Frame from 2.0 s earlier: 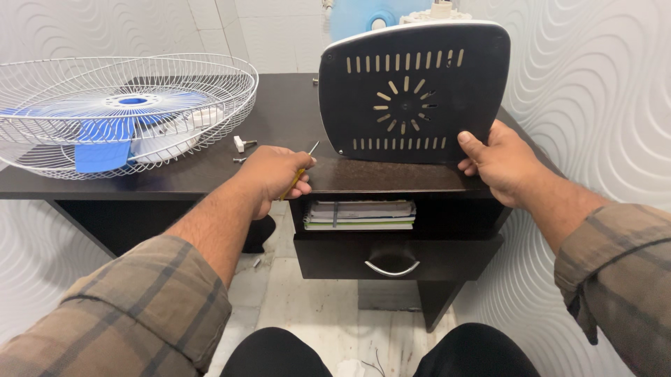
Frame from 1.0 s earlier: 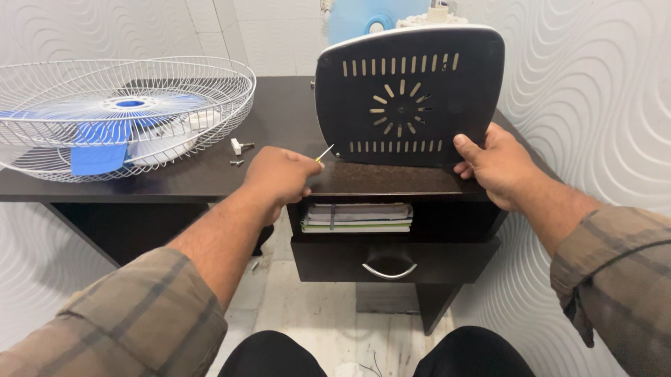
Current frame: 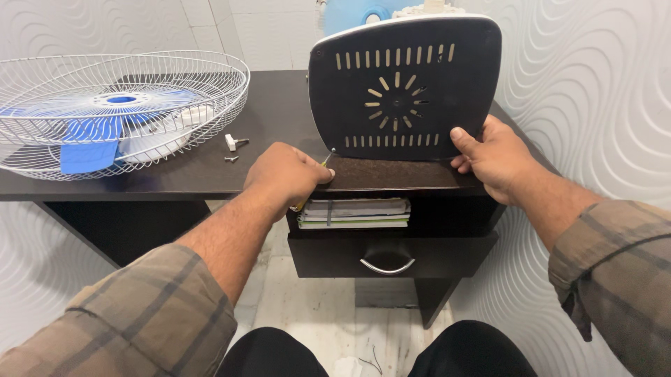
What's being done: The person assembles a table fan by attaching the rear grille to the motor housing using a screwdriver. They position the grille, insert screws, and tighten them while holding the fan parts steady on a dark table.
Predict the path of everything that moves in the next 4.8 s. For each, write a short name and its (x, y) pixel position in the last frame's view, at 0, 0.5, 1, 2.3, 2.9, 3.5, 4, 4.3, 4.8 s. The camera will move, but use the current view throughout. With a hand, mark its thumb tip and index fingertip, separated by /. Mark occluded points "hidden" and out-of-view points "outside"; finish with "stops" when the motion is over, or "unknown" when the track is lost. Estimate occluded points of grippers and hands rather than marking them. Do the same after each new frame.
yellow-handled screwdriver: (322, 165) (322, 165) (325, 163) (311, 139) (310, 139) (314, 138) (312, 138) (306, 141) (296, 179)
left hand: (330, 175)/(318, 183) (321, 161)/(323, 168) (329, 168)/(325, 170) (332, 145)/(327, 162) (333, 146)/(327, 158) (334, 144)/(331, 157) (328, 147)/(331, 158) (330, 150)/(326, 159) (320, 146)/(324, 157)

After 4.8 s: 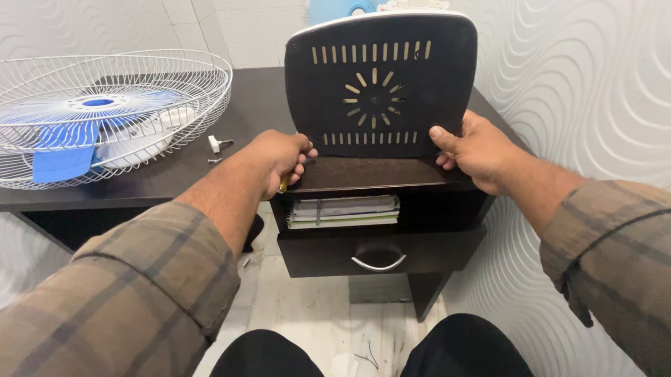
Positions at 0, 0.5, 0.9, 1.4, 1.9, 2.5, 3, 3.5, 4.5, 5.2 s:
yellow-handled screwdriver: (285, 180) (290, 148) (289, 147) (220, 152) (181, 165) (183, 167) (258, 152) (377, 161) (273, 129) (264, 132)
fan base with black vented bottom: (380, 88) (381, 90) (379, 90) (380, 90) (382, 92) (382, 93) (376, 94) (367, 89) (363, 88) (347, 87)
small metal screw: (311, 146) hidden hidden hidden hidden (213, 173) stops
left hand: (307, 146)/(312, 157) (316, 146)/(309, 157) (308, 148)/(306, 155) (238, 166)/(228, 169) (206, 176)/(200, 180) (208, 178)/(198, 178) (264, 157)/(275, 158) (377, 165)/(381, 169) (303, 131)/(298, 105) (286, 132)/(269, 110)
right hand: (434, 131)/(431, 127) (433, 131)/(429, 128) (432, 130)/(429, 129) (431, 132)/(427, 129) (429, 133)/(427, 131) (429, 135)/(429, 132) (428, 137)/(425, 138) (426, 135)/(421, 132) (430, 147)/(422, 134) (418, 147)/(410, 132)

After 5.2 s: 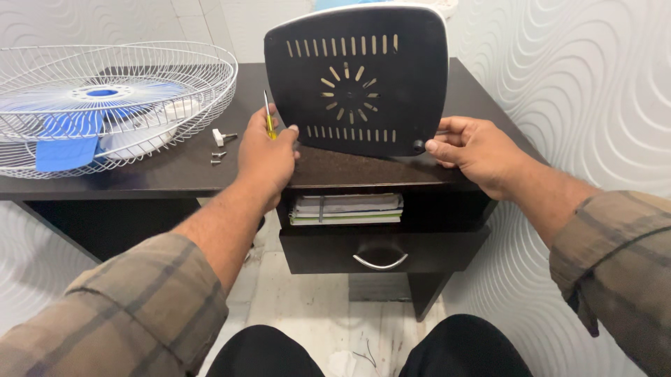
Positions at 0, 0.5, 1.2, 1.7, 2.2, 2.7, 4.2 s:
yellow-handled screwdriver: (270, 128) (372, 164) (318, 126) (394, 170) (402, 171) (407, 171) (418, 200)
fan base with black vented bottom: (356, 84) (362, 82) (358, 83) (362, 81) (362, 83) (357, 81) (362, 98)
left hand: (293, 128)/(277, 106) (377, 172)/(382, 152) (327, 131)/(321, 134) (394, 185)/(404, 166) (405, 183)/(409, 168) (409, 175)/(410, 175) (328, 144)/(308, 64)
right hand: (428, 146)/(419, 131) (430, 142)/(421, 129) (428, 145)/(418, 132) (430, 141)/(425, 133) (431, 145)/(424, 132) (432, 141)/(427, 129) (410, 171)/(406, 184)

